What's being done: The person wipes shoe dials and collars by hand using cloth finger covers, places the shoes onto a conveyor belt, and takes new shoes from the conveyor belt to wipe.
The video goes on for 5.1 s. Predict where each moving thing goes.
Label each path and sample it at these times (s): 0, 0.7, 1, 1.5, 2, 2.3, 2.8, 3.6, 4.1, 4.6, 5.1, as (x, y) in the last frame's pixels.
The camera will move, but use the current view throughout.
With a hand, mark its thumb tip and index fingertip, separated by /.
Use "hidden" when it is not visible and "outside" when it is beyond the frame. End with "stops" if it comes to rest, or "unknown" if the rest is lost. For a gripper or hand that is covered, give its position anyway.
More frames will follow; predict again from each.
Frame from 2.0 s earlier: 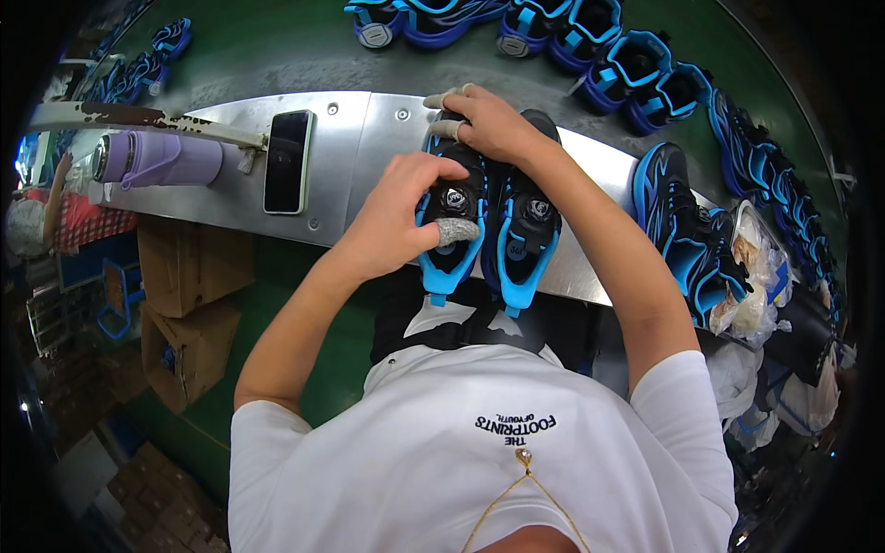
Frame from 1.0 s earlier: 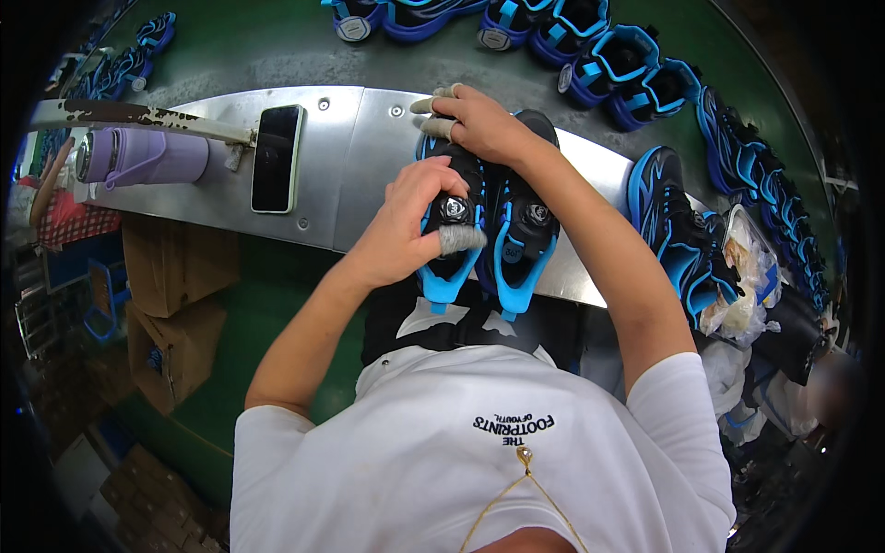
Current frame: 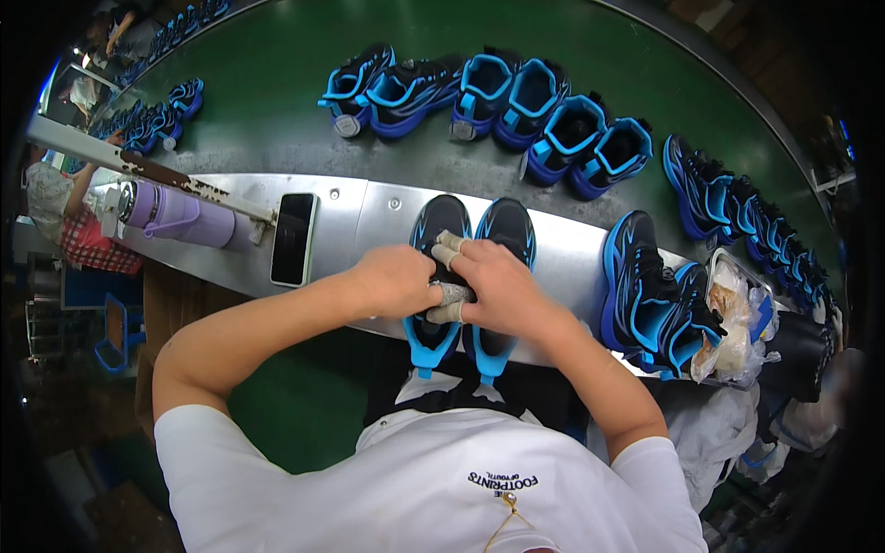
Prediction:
black and blue dial shoe: (437, 283) (435, 285) (433, 282) (436, 274) (428, 256) (430, 251) (391, 241) (395, 80) (341, 114) stops
black and blue dial shoe: (501, 283) (501, 283) (501, 283) (501, 283) (484, 277) (487, 270) (450, 253) (446, 90) (388, 106) stops
black and blue dial shoe: (483, 93) (483, 93) (483, 93) (483, 93) (483, 93) (483, 93) (483, 93) (570, 111) (461, 253) (451, 283) (454, 290)
black and blue dial shoe: (530, 104) (530, 104) (530, 104) (530, 104) (530, 104) (530, 104) (530, 104) (617, 118) (522, 253) (517, 284) (519, 305)
left hand: (433, 295)/(416, 287) (413, 297)/(421, 269) (397, 325)/(406, 312) (451, 381)/(490, 336) (450, 349)/(456, 328) (453, 348)/(462, 323) (442, 343)/(438, 316) (430, 141)/(417, 115) (452, 281)/(453, 233) (431, 284)/(459, 247) (426, 324)/(462, 311)
right hand: (442, 316)/(440, 248) (454, 294)/(439, 255) (443, 295)/(437, 275) (509, 297)/(496, 266) (503, 297)/(479, 255) (481, 294)/(477, 263) (449, 119)/(477, 87) (575, 150)/(594, 134) (493, 345)/(488, 328) (533, 272)/(526, 235) (526, 346)/(503, 319)

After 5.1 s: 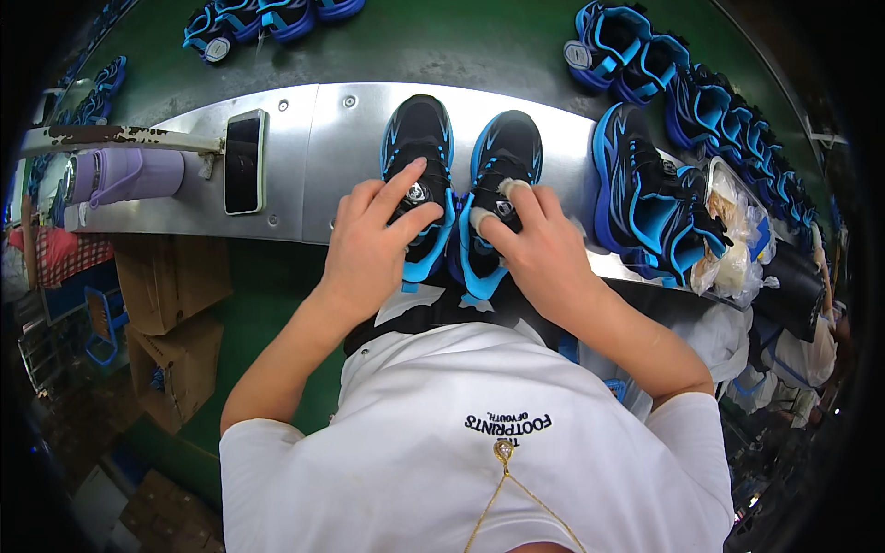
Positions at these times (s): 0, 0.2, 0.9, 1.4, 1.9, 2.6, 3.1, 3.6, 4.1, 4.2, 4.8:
black and blue dial shoe: (418, 187) (418, 186) (420, 193) (425, 192) (427, 192) (432, 191) (432, 191) (432, 191) (432, 191) (432, 191) (440, 221)
black and blue dial shoe: (498, 200) (497, 201) (497, 204) (499, 204) (502, 204) (508, 209) (508, 206) (507, 205) (508, 206) (514, 212) (514, 212)
left hand: (392, 233)/(431, 214) (404, 238)/(445, 200) (414, 202)/(438, 190) (421, 208)/(430, 171) (420, 207)/(431, 169) (464, 265)/(482, 251) (500, 244)/(512, 231) (496, 247)/(507, 232) (497, 262)/(506, 263) (436, 218)/(442, 194) (441, 250)/(459, 212)
right hand: (510, 250)/(481, 219) (491, 254)/(483, 210) (508, 225)/(487, 198) (503, 224)/(488, 171) (500, 236)/(482, 183) (504, 219)/(492, 160) (508, 227)/(494, 167) (495, 231)/(492, 190) (505, 200)/(522, 148) (512, 134)/(527, 89) (397, 113)/(394, 79)

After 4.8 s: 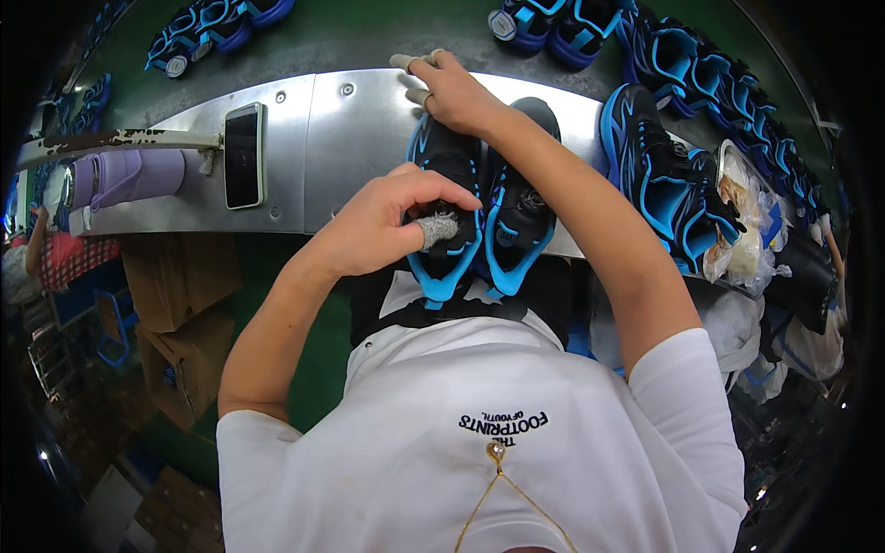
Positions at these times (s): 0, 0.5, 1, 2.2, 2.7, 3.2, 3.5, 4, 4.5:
black and blue dial shoe: (445, 207) (440, 182) (438, 162) (427, 158) (441, 149) outside outside (250, 7) (250, 7)
black and blue dial shoe: (521, 200) (521, 200) (521, 200) (521, 200) (527, 189) (385, 8) outside (300, 4) (300, 4)
black and blue dial shoe: (528, 24) (528, 24) (528, 24) (528, 24) (528, 24) (528, 24) (484, 5) (439, 178) (441, 184)
black and blue dial shoe: (584, 30) (584, 30) (584, 30) (584, 30) (584, 30) (584, 30) (552, 2) (524, 159) (515, 176)
black and blue dial shoe: (640, 166) (640, 166) (640, 166) (640, 166) (629, 154) (662, 193) stops
left hand: (446, 237)/(464, 198) (449, 209)/(444, 163) (443, 191)/(449, 160) (450, 201)/(451, 181) (436, 303)/(501, 258) (344, 77)/(345, 46) (316, 14)/outside (412, 193)/(424, 135) (434, 204)/(457, 157)
right hand: (399, 98)/(395, 64) (402, 58)/(398, 32) (406, 53)/(403, 36) (407, 57)/(405, 43) (585, 144)/(585, 120) (567, 68)/(572, 32) (481, 27)/(489, 2) (505, 278)/(491, 228) (538, 179)/(518, 136)

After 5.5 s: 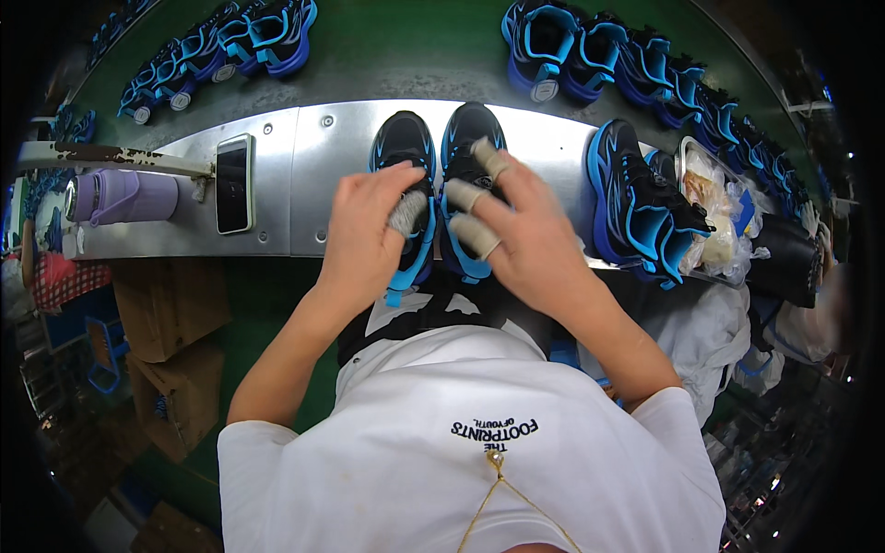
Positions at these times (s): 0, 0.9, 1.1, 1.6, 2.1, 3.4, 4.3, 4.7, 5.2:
left hand: (401, 213)/(417, 179) (402, 222)/(413, 188) (404, 220)/(409, 175) (406, 228)/(415, 181) (409, 230)/(414, 181) (480, 240)/(497, 235) (396, 232)/(410, 190) (409, 233)/(417, 190) (411, 235)/(423, 191)
right hand: (458, 233)/(458, 181) (484, 210)/(461, 163) (483, 218)/(462, 174) (484, 212)/(462, 157) (487, 208)/(464, 160) (478, 212)/(467, 158) (373, 138)/(370, 112) stops

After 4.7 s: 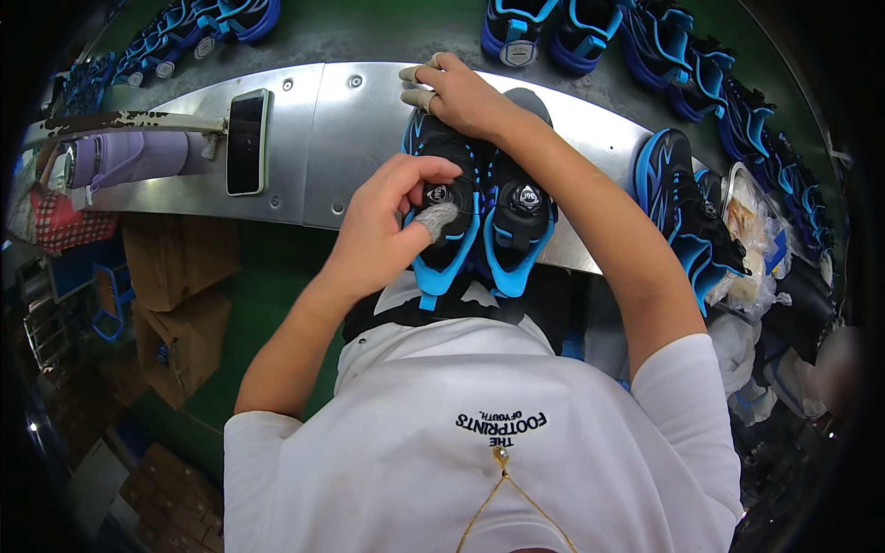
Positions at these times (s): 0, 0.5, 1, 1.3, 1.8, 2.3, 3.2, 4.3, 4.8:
left hand: (437, 223)/(452, 176) (439, 225)/(459, 177) (433, 216)/(443, 186) (462, 224)/(434, 189) (442, 235)/(460, 203) (439, 204)/(424, 190) (418, 222)/(427, 196) (429, 217)/(434, 186) (427, 222)/(446, 193)
right hand: (407, 99)/(403, 75) (408, 98)/(403, 74) (406, 99)/(403, 75) (411, 99)/(406, 78) (405, 101)/(398, 80) (452, 246)/(437, 154) (456, 231)/(436, 149) (462, 231)/(443, 152) (537, 185)/(527, 139)

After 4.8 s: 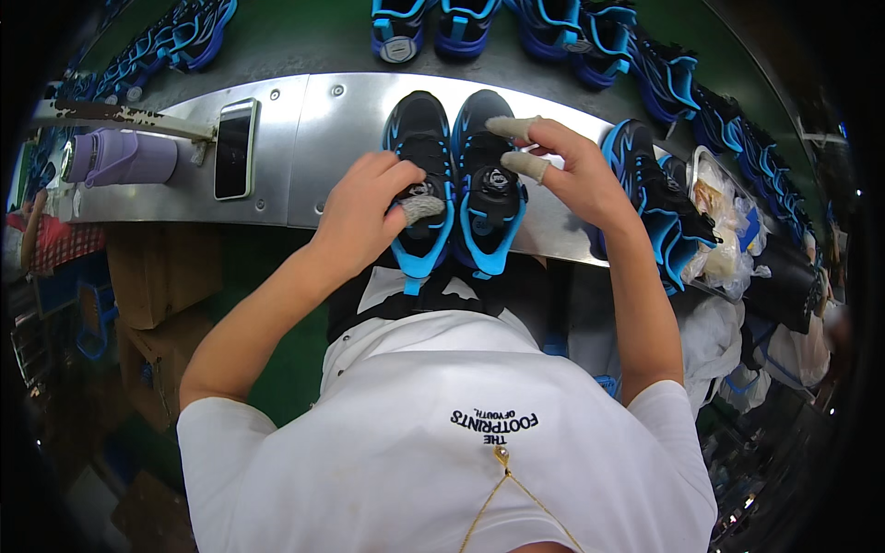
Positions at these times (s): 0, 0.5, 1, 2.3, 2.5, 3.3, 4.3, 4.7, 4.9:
black and blue dial shoe: (419, 187) (418, 166) outside (243, 8) stops
black and blue dial shoe: (488, 184) (485, 177) outside outside stops
black and blue dial shoe: (400, 28) (400, 28) (400, 28) (414, 153) (426, 171) (421, 195) (424, 150) (425, 157) (419, 155)
black and blue dial shoe: (466, 26) (466, 26) outside (498, 162) (499, 176) (493, 177) (488, 173) stops
left hand: (405, 210)/(423, 181) (453, 264)/(463, 235) (284, 45)/(292, 23) (397, 190)/(412, 122) (417, 177)/(446, 130) (420, 270)/(454, 224) (429, 175)/(444, 152) (422, 170)/(437, 152) (422, 184)/(438, 174)
right hand: (505, 167)/(495, 128) (498, 197)/(484, 161) (425, 42)/outside (540, 192)/(537, 113) (527, 163)/(516, 126) (524, 228)/(490, 178) (463, 234)/(460, 186) (493, 190)/(474, 168) (499, 195)/(471, 165)

